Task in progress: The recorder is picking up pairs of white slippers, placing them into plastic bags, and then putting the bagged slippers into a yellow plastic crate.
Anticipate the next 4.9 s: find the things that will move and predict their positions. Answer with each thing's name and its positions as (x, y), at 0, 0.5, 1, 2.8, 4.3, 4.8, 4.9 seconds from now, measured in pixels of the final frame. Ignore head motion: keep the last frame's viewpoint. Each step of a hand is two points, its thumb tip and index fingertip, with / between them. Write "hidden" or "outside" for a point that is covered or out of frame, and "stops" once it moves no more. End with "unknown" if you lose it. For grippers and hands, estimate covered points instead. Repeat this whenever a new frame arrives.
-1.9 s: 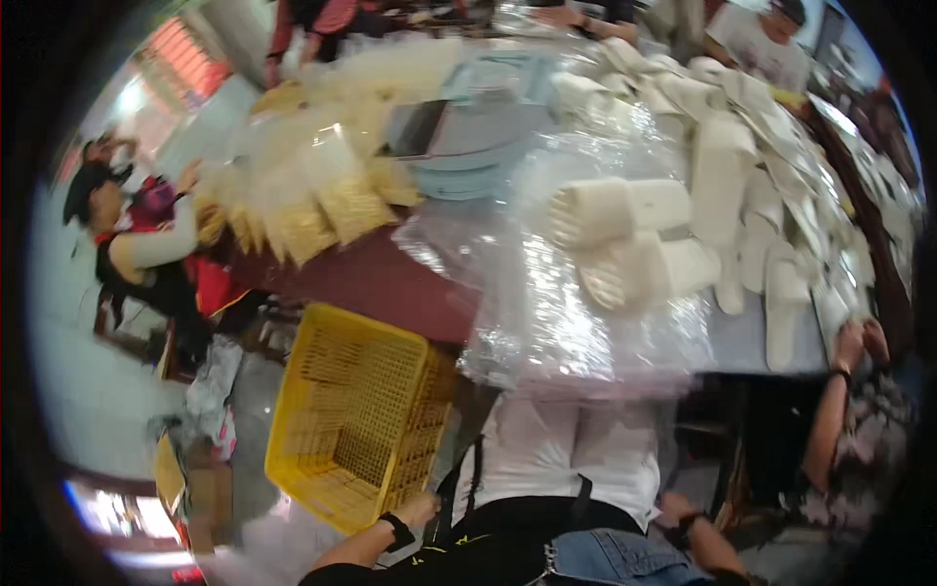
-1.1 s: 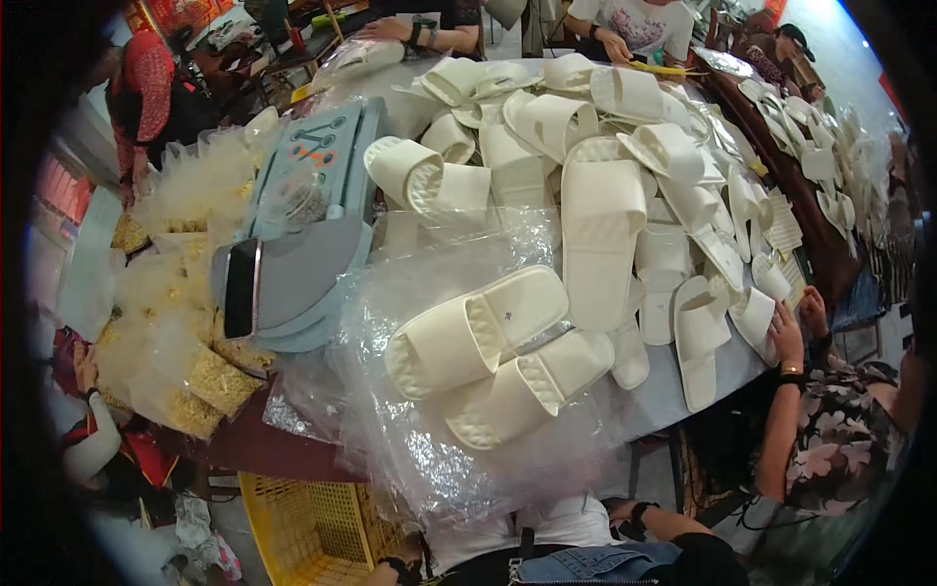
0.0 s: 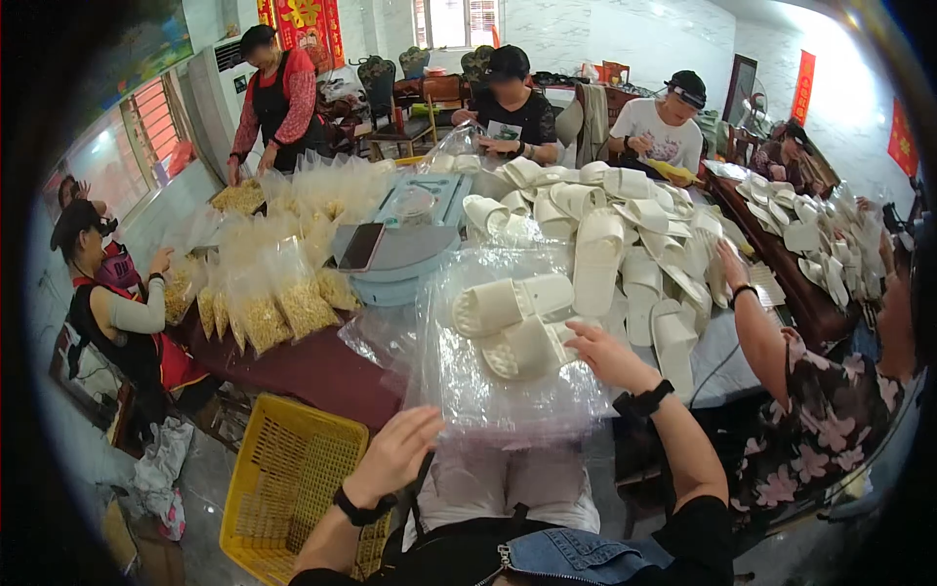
left hand: (426, 441)/(439, 421) (199, 392)/(189, 359) (197, 434)/(179, 379) (407, 472)/(409, 463) (384, 531)/(377, 530) (385, 459)/(385, 446) (399, 451)/(399, 431)
right hand: (583, 356)/(568, 344) (667, 425)/(643, 410) (545, 482)/(517, 480) (580, 508)/(573, 504) (577, 488)/(571, 476) (602, 370)/(591, 360) (590, 360)/(577, 352)

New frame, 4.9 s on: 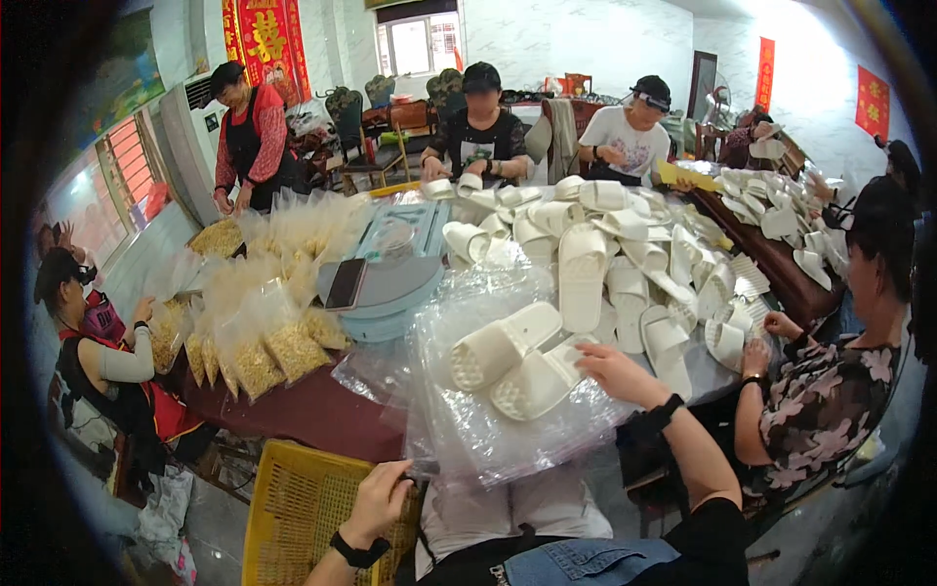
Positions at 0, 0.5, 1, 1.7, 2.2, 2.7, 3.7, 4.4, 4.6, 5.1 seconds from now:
pair of white slippers: (524, 360) (520, 366) (542, 315) (630, 365) (659, 393) (558, 439) (564, 407) (514, 366) (486, 344) (505, 346)
clear plastic bag: (505, 388) (505, 388) (505, 388) (505, 388) (504, 368) (493, 353) (486, 352) (499, 362) (481, 366) (506, 372)
left hand: (412, 484)/(409, 463) (482, 477)/(498, 453) (416, 421)/(431, 400) (475, 438)/(482, 414) (470, 383)/(472, 383) (507, 384)/(503, 381) (535, 391)/(539, 373) (582, 446)/(591, 426) (575, 452)/(587, 423) (398, 494)/(389, 484)
right hand: (592, 373)/(579, 366) (542, 372)/(534, 376) (562, 339)/(548, 323) (636, 390)/(632, 356) (663, 412)/(664, 378) (599, 465)/(576, 451) (560, 422)/(546, 408) (520, 386)/(515, 371) (515, 357)/(511, 343) (553, 392)/(528, 365)

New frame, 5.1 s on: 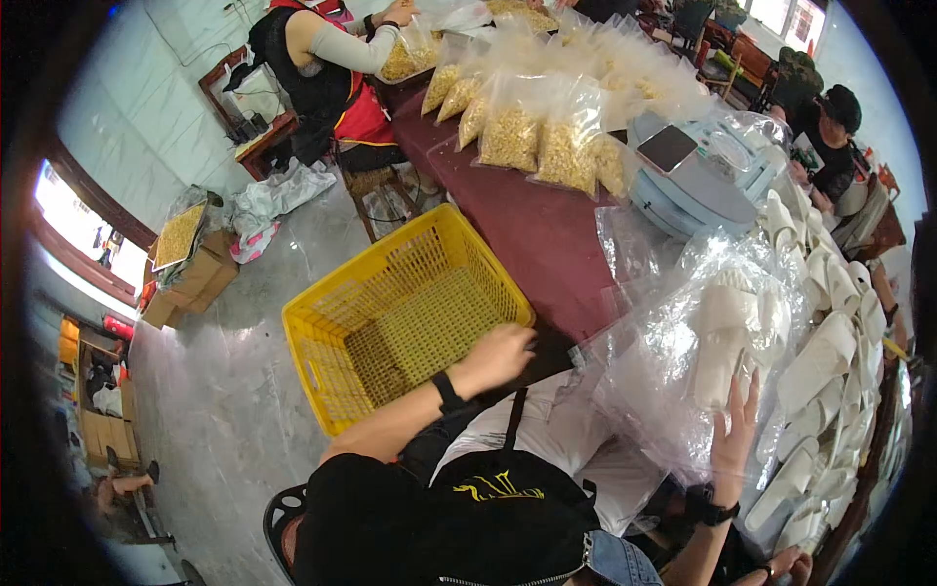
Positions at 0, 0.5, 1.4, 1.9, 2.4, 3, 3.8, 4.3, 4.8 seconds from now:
pair of white slippers: (739, 334) (739, 334) (739, 334) (741, 347) (735, 334) (731, 337) (727, 330) (641, 266) (424, 305)
clear plastic bag: (710, 352) (710, 352) (710, 352) (726, 357) (725, 340) (727, 339) (724, 332) (638, 273) (431, 308)
left hand: (528, 354)/(530, 337) (444, 392)/(439, 390) (669, 378)/(648, 384) (680, 375)/(685, 377) (659, 326)/(655, 323) (696, 345)/(681, 348) (697, 342)/(702, 343) (591, 313)/(611, 290) (421, 325)/(425, 314)
right hand: (722, 413)/(736, 375) (718, 504)/(723, 480) (736, 425)/(771, 394) (745, 439)/(750, 407) (758, 419)/(762, 417) (750, 428)/(756, 432) (734, 423)/(748, 414) (717, 413)/(726, 393) (736, 407)/(743, 383)

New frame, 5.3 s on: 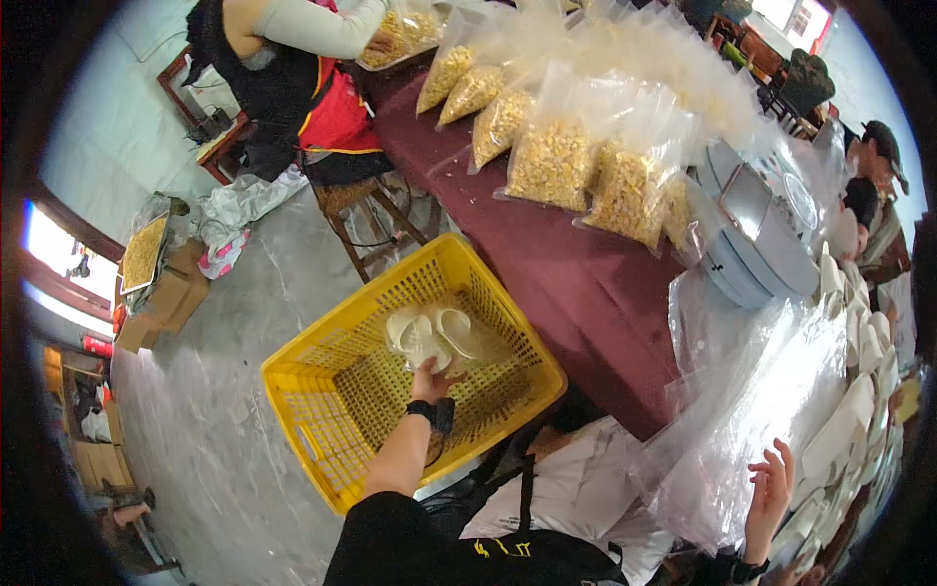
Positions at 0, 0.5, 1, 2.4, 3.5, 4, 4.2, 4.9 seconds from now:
pair of white slippers: (436, 337) (470, 358) stops
clear plastic bag: (447, 338) (474, 376) stops
pair of white slippers: (839, 429) (839, 429) (839, 429) (820, 464) (808, 453) (795, 439) (779, 429) (790, 433)
left hand: (429, 354)/(435, 349) (460, 337)/(464, 326) (871, 421)/(870, 382) (682, 447)/(719, 425) (684, 432)/(716, 405) (755, 434)/(760, 411) (745, 428)/(750, 414) (746, 416)/(749, 405)
right hand: (765, 470)/(768, 452) (760, 465)/(761, 444) (741, 484)/(751, 460) (804, 483)/(818, 465) (808, 514)/(827, 486) (783, 483)/(799, 448) (747, 468)/(767, 434) (788, 456)/(792, 446)

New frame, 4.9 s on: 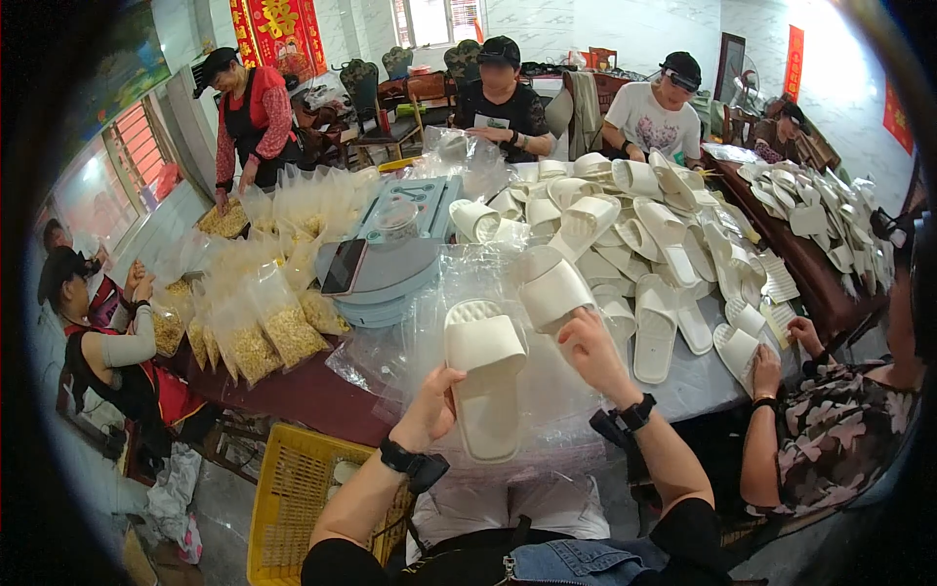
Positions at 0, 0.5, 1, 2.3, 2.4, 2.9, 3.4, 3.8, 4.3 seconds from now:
pair of white slippers: (515, 344) (531, 342) (563, 328) (612, 481) (592, 492) (570, 490) (601, 480) (569, 490) (556, 467)
clear plastic bag: (505, 366) (505, 366) (505, 366) (499, 359) (499, 359) (486, 362) stops
left hand: (466, 373)/(479, 360) (488, 356)/(484, 341) (484, 458)/(491, 417) (482, 373)/(489, 371) (485, 378)/(490, 374) (504, 412)/(517, 393) (514, 438)/(528, 407) (530, 409)/(535, 382) (547, 440)/(551, 403)
right hand: (577, 345)/(562, 339) (541, 375)/(523, 361) (577, 343)/(568, 322) (650, 495)/(638, 473) (639, 491)/(621, 472) (595, 450)/(578, 433) (601, 435)/(591, 413) (582, 466)/(568, 446) (567, 471)/(570, 466)

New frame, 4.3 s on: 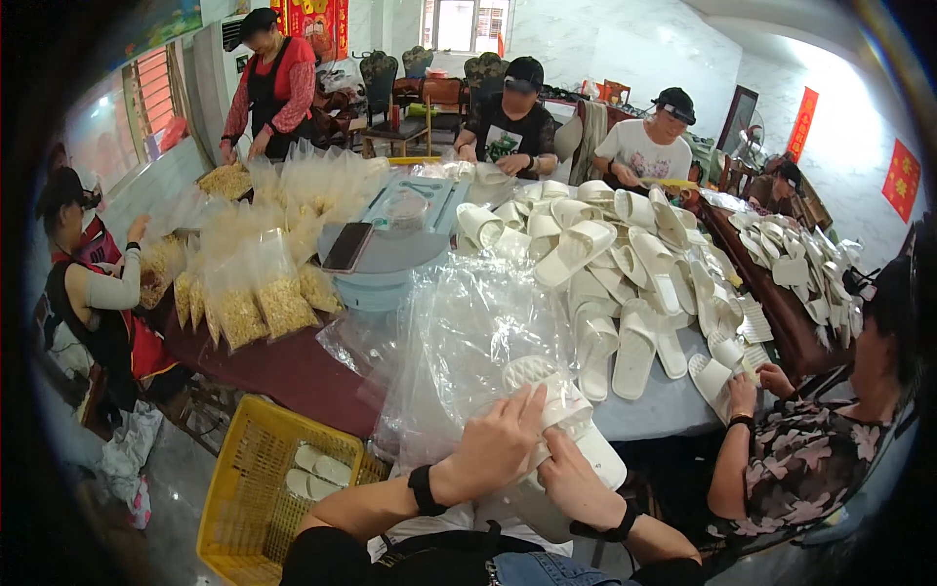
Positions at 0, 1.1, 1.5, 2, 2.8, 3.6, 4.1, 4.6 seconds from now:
pair of white slippers: (559, 442) (600, 440) (573, 415) (563, 399) (574, 455) (559, 415) (512, 373) (488, 332)
clear plastic bag: (480, 359) (506, 349) (473, 346) (478, 350) (487, 354) (481, 346) stops
left hand: (530, 436)/(538, 401) (441, 323)/(455, 319) (407, 382)/(403, 379) (422, 387)/(446, 344) (503, 376)/(481, 381) (510, 389)/(523, 356) (535, 397)/(568, 369) (511, 398)/(526, 375)
right hand: (543, 470)/(547, 466) (621, 472)/(613, 449) (601, 443)/(595, 422) (578, 418)/(566, 401) (609, 491)/(598, 471) (563, 436)/(552, 414) (529, 405)/(525, 395) (491, 360)/(489, 352)

